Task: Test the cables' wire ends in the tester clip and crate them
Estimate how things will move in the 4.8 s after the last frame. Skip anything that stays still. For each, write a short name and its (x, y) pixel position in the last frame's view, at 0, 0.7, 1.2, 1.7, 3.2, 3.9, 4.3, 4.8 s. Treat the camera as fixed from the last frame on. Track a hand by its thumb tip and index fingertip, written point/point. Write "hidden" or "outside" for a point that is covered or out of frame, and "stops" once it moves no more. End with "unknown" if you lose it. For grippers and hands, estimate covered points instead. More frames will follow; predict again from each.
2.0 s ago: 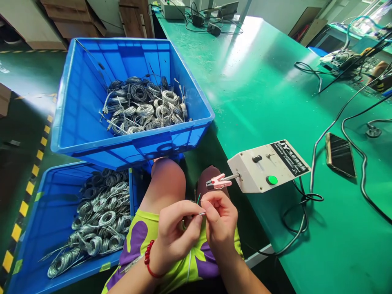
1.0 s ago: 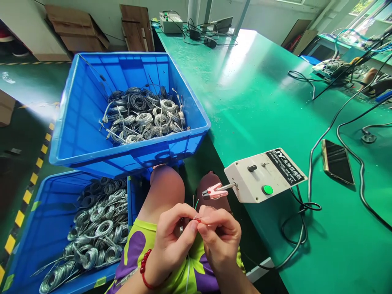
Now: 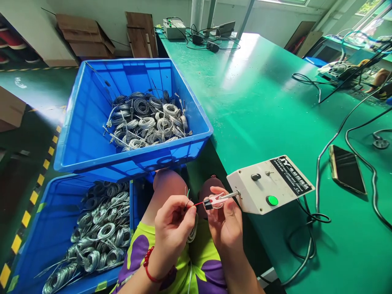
coiled silver cable: (191, 227) (191, 229) (189, 220) (188, 237) (191, 226) (192, 219) (193, 228) (190, 237)
left hand: (193, 206)/(193, 209) (199, 206)/(199, 210) (199, 210)/(198, 215) (196, 229)/(198, 232) (192, 209)/(194, 210) (199, 207)/(202, 207) (195, 210)/(197, 212) (198, 234)/(206, 234)
right hand: (227, 196)/(212, 190) (228, 199)/(212, 186) (216, 203)/(208, 195) (201, 227)/(199, 226) (228, 198)/(212, 192) (228, 200)/(213, 204) (221, 221)/(214, 242) (205, 224)/(202, 226)

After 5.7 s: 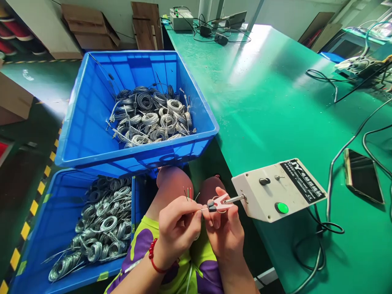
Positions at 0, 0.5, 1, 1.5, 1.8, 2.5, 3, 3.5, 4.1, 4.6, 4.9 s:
coiled silver cable: (192, 220) (193, 219) (194, 219) (193, 220) (192, 231) (179, 227) (171, 235) (138, 254) (98, 235) (103, 223) (103, 223)
left hand: (200, 211)/(204, 212) (203, 209)/(208, 210) (204, 209)/(208, 210) (202, 210)/(206, 211) (197, 212)/(200, 214) (171, 210)/(171, 206) (158, 207)/(154, 200) (133, 262)/(104, 229) (107, 230)/(106, 230) (107, 221)/(106, 222) (96, 217)/(98, 219)
right hand: (235, 203)/(215, 191) (232, 203)/(217, 194) (231, 203)/(215, 194) (209, 193)/(202, 191) (208, 190)/(202, 189) (199, 191)/(194, 192) (185, 232)/(181, 220) (147, 239)/(143, 242) (101, 261)/(90, 267) (112, 244)/(102, 251) (100, 240)/(94, 246)

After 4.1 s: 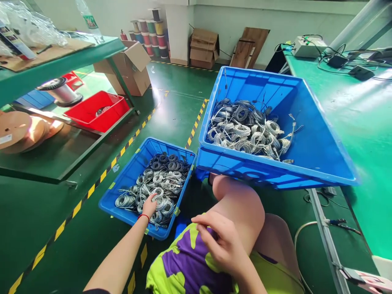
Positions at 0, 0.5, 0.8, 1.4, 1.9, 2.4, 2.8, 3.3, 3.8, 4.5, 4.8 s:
coiled silver cable: (241, 131) (241, 131) (241, 131) (241, 131) (246, 126) (262, 104) (178, 183) (198, 212) (238, 217) (269, 236) (274, 243)
left hand: (162, 195)/(160, 194) (162, 188)/(160, 188) (163, 181)/(162, 183) (263, 119)/(262, 116) (256, 130)/(255, 123) (302, 110)/(277, 111) (179, 195)/(194, 166) (205, 206)/(197, 178) (325, 282)/(326, 270) outside outside
right hand: (199, 226)/(190, 224) (207, 219)/(199, 218) (197, 208)/(191, 209) (189, 217)/(185, 210) (241, 209)/(219, 203) (234, 207)/(219, 194) (258, 220)/(237, 212) (293, 256)/(259, 235) (299, 268)/(279, 261) outside outside

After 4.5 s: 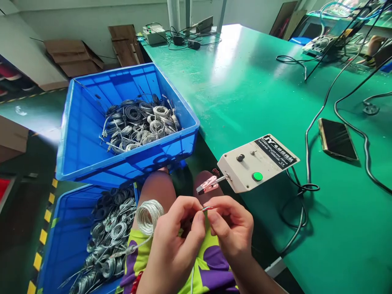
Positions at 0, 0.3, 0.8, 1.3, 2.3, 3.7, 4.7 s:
coiled silver cable: (149, 217) (153, 219) (152, 220) (148, 222) (146, 223) (141, 222) (142, 224)
left hand: (200, 209)/(203, 220) (201, 219)/(206, 226) (201, 221)/(202, 224) (192, 221)/(194, 221) (187, 218)/(190, 220) (180, 218)/(184, 221) (189, 232)/(193, 241)
right hand: (204, 212)/(204, 208) (205, 216)/(205, 218) (201, 218)/(201, 218) (200, 220)/(197, 215) (198, 217)/(192, 216) (190, 219)/(187, 215) (191, 217)/(188, 216)

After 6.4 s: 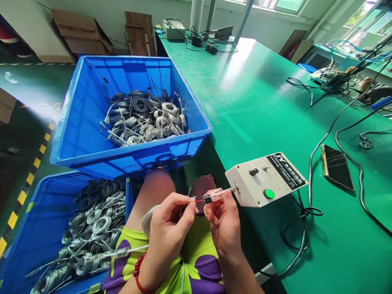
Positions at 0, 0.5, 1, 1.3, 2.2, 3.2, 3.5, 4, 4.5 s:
coiled silver cable: (154, 221) (158, 216) (158, 218) (158, 220) (159, 225) (159, 223) (159, 222) (159, 216) (165, 207)
left hand: (195, 202)/(196, 207) (198, 198)/(201, 200) (199, 202)/(203, 204) (198, 204)/(201, 209) (202, 231)/(205, 232) (201, 225)/(207, 228) (201, 223)/(205, 225) (193, 210)/(195, 214) (196, 200)/(196, 202)
right hand: (227, 187)/(209, 196) (227, 190)/(211, 185) (229, 194)/(207, 192) (219, 201)/(209, 212) (204, 226)/(202, 229) (202, 226)/(201, 224) (204, 226)/(203, 225) (220, 209)/(208, 217) (229, 193)/(213, 192)

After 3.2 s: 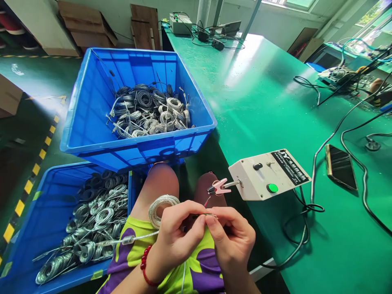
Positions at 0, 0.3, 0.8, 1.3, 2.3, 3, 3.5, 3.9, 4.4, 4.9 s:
coiled silver cable: (164, 212) (164, 211) (164, 205) (169, 198) (170, 200) (172, 201) (170, 203) (170, 205) stops
left hand: (204, 215)/(210, 217) (204, 213)/(208, 215) (196, 201)/(199, 205) (199, 192)/(200, 194) (202, 196)/(204, 196) (202, 197)/(203, 199) (202, 204)/(202, 204) (203, 222)/(211, 223) (206, 224)/(213, 227) (198, 213)/(206, 216)
right hand: (205, 216)/(204, 214) (207, 216)/(207, 215) (223, 201)/(211, 209) (232, 187)/(216, 186) (232, 187)/(221, 186) (205, 196)/(200, 195) (208, 205)/(201, 207) (211, 219)/(210, 219) (212, 226)/(208, 219) (200, 217)/(203, 214)

